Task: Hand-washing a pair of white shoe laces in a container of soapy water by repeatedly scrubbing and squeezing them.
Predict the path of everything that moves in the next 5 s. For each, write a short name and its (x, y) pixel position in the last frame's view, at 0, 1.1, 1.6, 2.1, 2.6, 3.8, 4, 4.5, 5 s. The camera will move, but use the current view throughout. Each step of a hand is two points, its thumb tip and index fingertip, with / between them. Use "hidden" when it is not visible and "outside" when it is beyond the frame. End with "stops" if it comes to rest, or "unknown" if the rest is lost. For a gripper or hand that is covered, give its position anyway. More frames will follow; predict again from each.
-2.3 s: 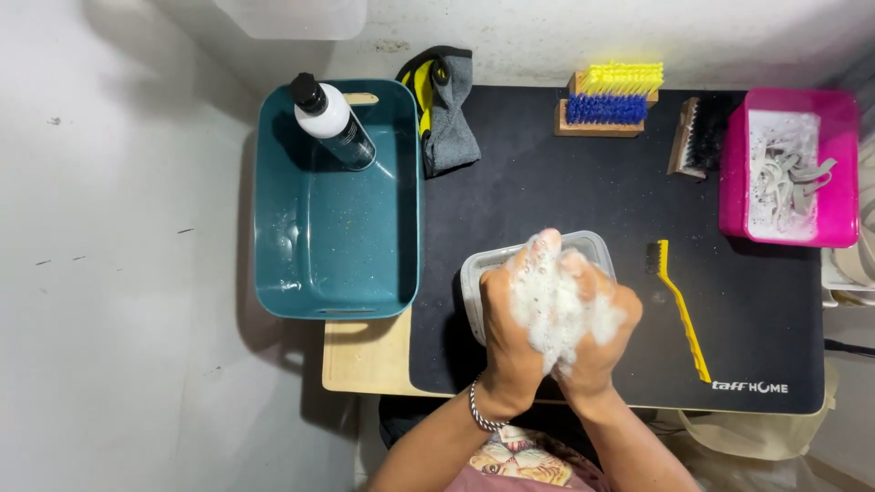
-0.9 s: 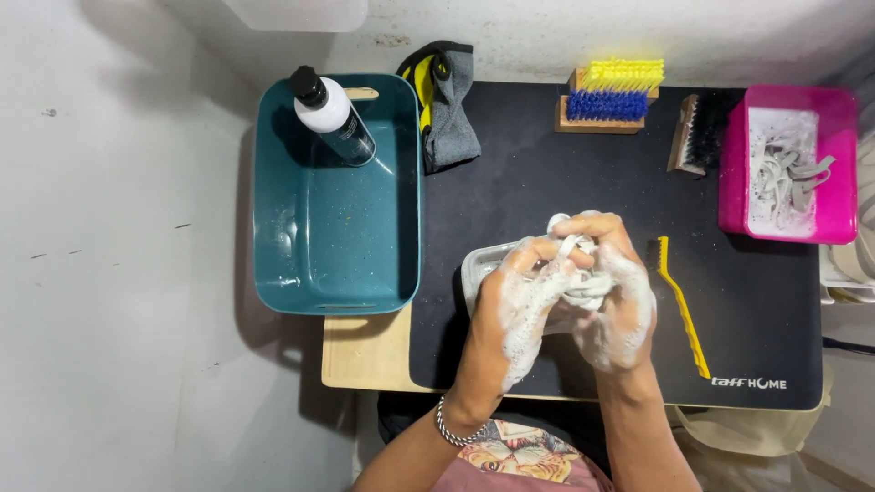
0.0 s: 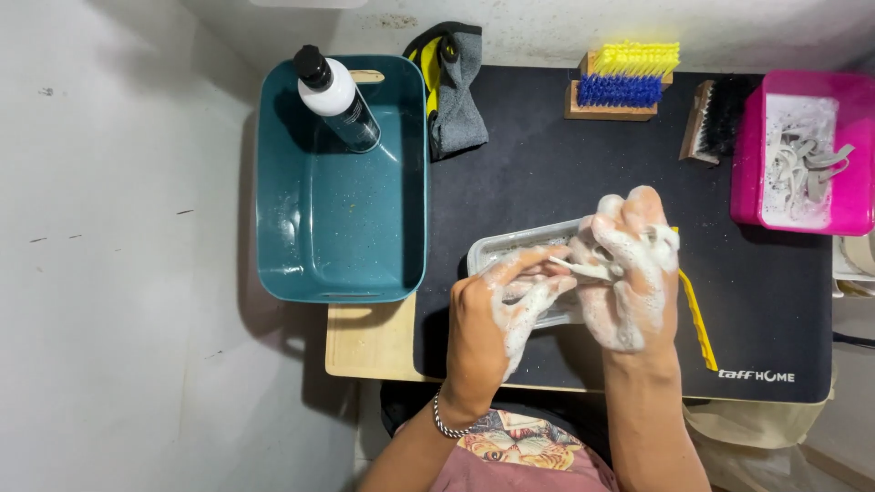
left hand: (572, 288)/(567, 251) (581, 289)/(594, 268) (533, 250)/(553, 251) (532, 253)/(550, 250) (542, 255)/(556, 253) (509, 288)/(537, 273) (529, 289)/(557, 262) (549, 291)/(558, 262) (552, 275)/(560, 237)
right hand: (595, 227)/(635, 237) (581, 231)/(556, 243) (657, 218)/(598, 288) (638, 227)/(609, 278) (645, 241)/(636, 270) (651, 227)/(645, 285) (634, 218)/(607, 248) (677, 200)/(649, 275) (670, 214)/(629, 275)

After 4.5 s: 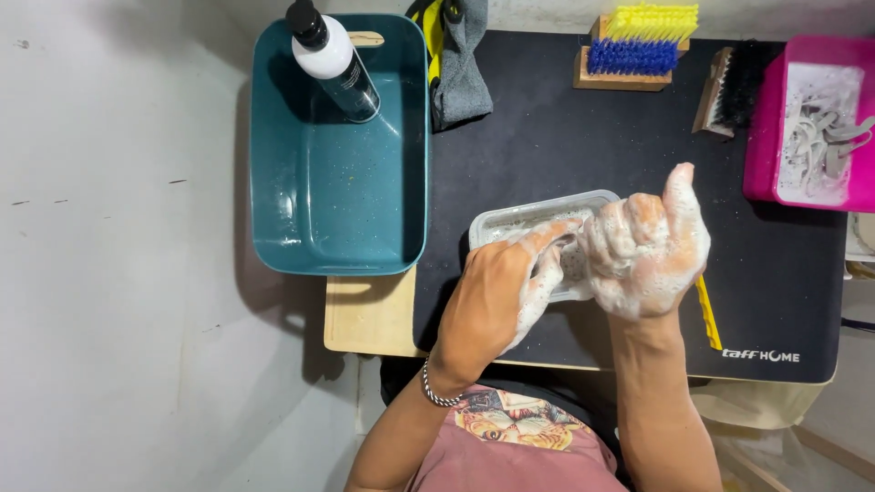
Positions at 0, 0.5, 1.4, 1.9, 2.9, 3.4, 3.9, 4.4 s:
bunch of white shoelaces: hidden hidden (561, 234) (558, 233) (570, 252) (568, 281) hidden hidden
left hand: (553, 266)/(563, 237) (557, 249)/(566, 210) (528, 226)/(525, 202) (563, 244)/(562, 204) (544, 250)/(570, 251) (550, 263)/(566, 252) (577, 245)/(556, 249) (575, 206)/(560, 266)
right hand: (691, 172)/(658, 250) (683, 186)/(637, 250) (584, 251)/(587, 174) (581, 229)/(618, 202) (614, 226)/(630, 211) (573, 225)/(547, 219) (591, 228)/(598, 227) (614, 233)/(611, 301)

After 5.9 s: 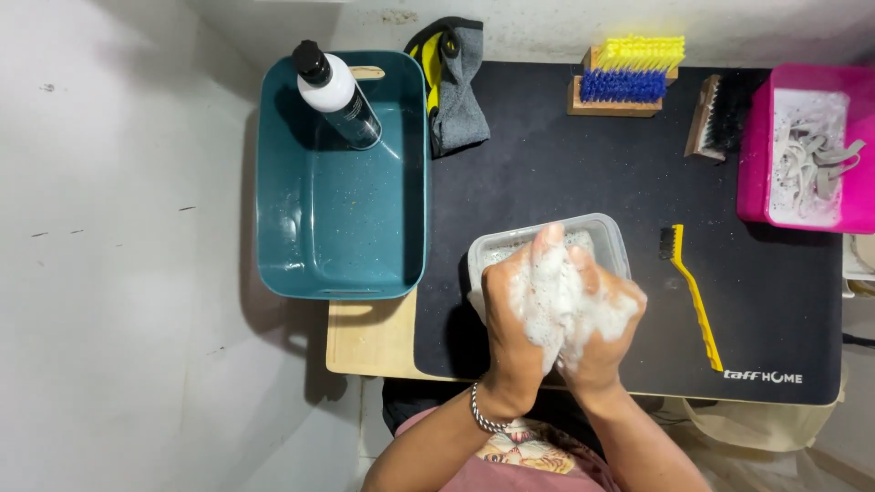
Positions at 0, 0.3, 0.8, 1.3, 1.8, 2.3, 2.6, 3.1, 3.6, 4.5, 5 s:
bunch of white shoelaces: hidden (591, 283) (564, 283) (555, 260) (592, 278) (595, 274) (601, 250) (575, 239) (592, 259) (534, 244) (549, 247)
left hand: (552, 240)/(557, 296) (591, 266)/(580, 300) (536, 210)/(544, 270) (592, 241)/(547, 256) (536, 248)/(546, 256) (579, 298)/(574, 289) (578, 291)/(570, 272) (564, 262)/(560, 230) (593, 296)/(575, 232) (512, 248)/(507, 227) (551, 251)/(539, 230)
right hand: (574, 260)/(592, 320) (605, 238)/(615, 281) (573, 267)/(561, 277) (584, 241)/(565, 232) (622, 222)/(633, 263) (637, 196)/(628, 232) (624, 210)/(613, 208) (572, 227)/(550, 209) (605, 233)/(572, 202) (561, 267)/(586, 209) (578, 259)/(606, 238)

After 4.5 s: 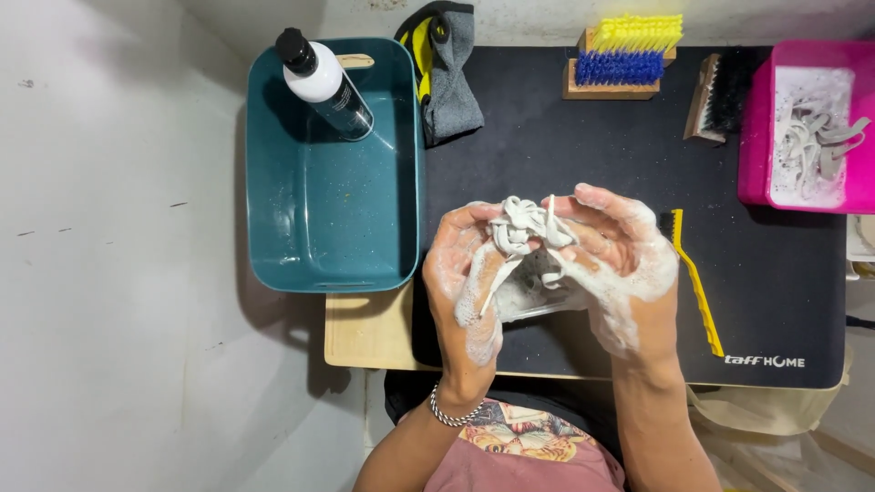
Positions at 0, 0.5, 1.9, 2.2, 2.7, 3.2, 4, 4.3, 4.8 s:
bunch of white shoelaces: (529, 232) (545, 235) (546, 248) (544, 250) hidden hidden (569, 256) (536, 237) (595, 248)
left hand: (505, 237)/(501, 215) (546, 239)/(535, 218) (534, 225)/(541, 224) (517, 230)/(534, 235) (578, 233)/(574, 261) (587, 252)/(585, 282) (536, 261)/(527, 222) (461, 191)/(499, 236) (560, 249)/(551, 242)
right hand: (558, 255)/(582, 196) (575, 247)/(602, 225) (565, 245)/(565, 229) (563, 251)/(563, 221) (570, 228)/(576, 255) (595, 237)/(607, 275) (598, 227)/(588, 257) (581, 253)/(560, 233) (663, 241)/(595, 198)

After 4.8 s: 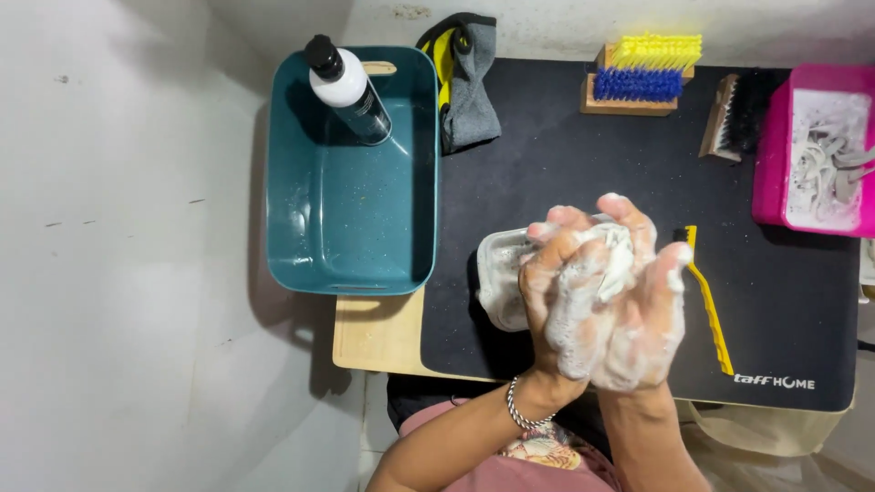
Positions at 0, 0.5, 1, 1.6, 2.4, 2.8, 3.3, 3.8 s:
bunch of white shoelaces: (611, 257) (636, 252) (627, 248) (610, 244) (623, 270) (633, 265) (661, 256) (643, 237)
left hand: (576, 256)/(566, 250) (640, 261)/(628, 233) (618, 283)/(612, 269) (559, 254)/(539, 260) (573, 267)/(557, 224) (655, 302)/(647, 237) (576, 278)/(599, 245) (588, 289)/(580, 236)
right hand: (681, 252)/(612, 207) (670, 214)/(651, 206) (613, 231)/(588, 222) (590, 243)/(577, 252) (598, 278)/(616, 234) (594, 266)/(592, 291) (650, 231)/(666, 274) (718, 205)/(640, 209)

